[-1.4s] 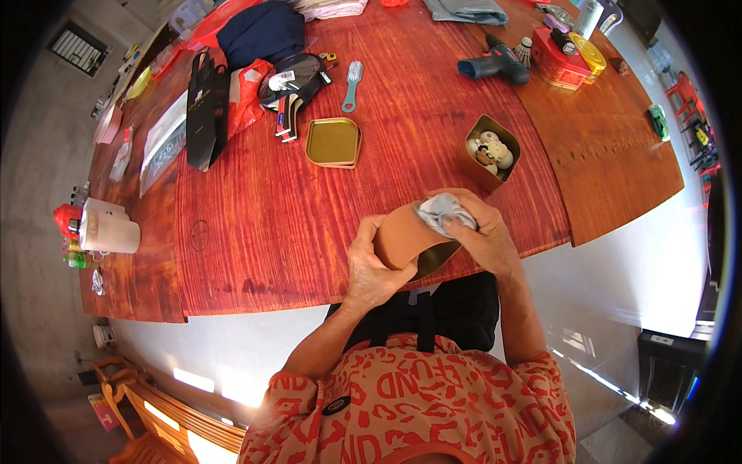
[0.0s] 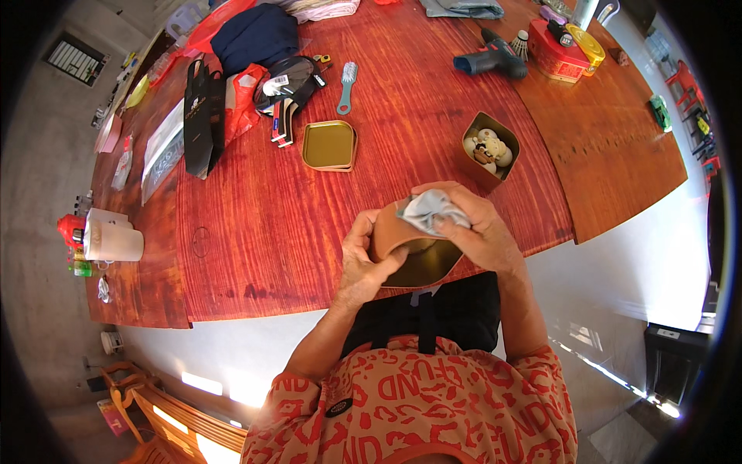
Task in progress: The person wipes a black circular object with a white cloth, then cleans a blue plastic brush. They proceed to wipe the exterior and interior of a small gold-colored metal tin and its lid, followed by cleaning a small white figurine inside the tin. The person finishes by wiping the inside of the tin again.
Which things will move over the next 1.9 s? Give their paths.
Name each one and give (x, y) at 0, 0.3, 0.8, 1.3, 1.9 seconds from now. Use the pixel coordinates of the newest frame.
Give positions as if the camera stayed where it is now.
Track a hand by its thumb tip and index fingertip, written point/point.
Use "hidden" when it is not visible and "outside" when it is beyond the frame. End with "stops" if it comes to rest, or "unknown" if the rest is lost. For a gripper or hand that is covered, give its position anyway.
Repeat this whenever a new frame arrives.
brown square tin with gold interior: (415, 241) (405, 226) (393, 212) (391, 217) (401, 227)
white-grey cloth: (432, 211) (466, 207) (449, 216) (426, 241) (430, 197)
left hand: (406, 248)/(395, 216) (381, 223)/(375, 189) (363, 210)/(355, 188) (363, 216)/(349, 189) (383, 224)/(365, 191)
right hand: (436, 221)/(422, 198) (465, 212)/(456, 182) (441, 226)/(445, 204) (421, 254)/(423, 235) (428, 205)/(438, 168)

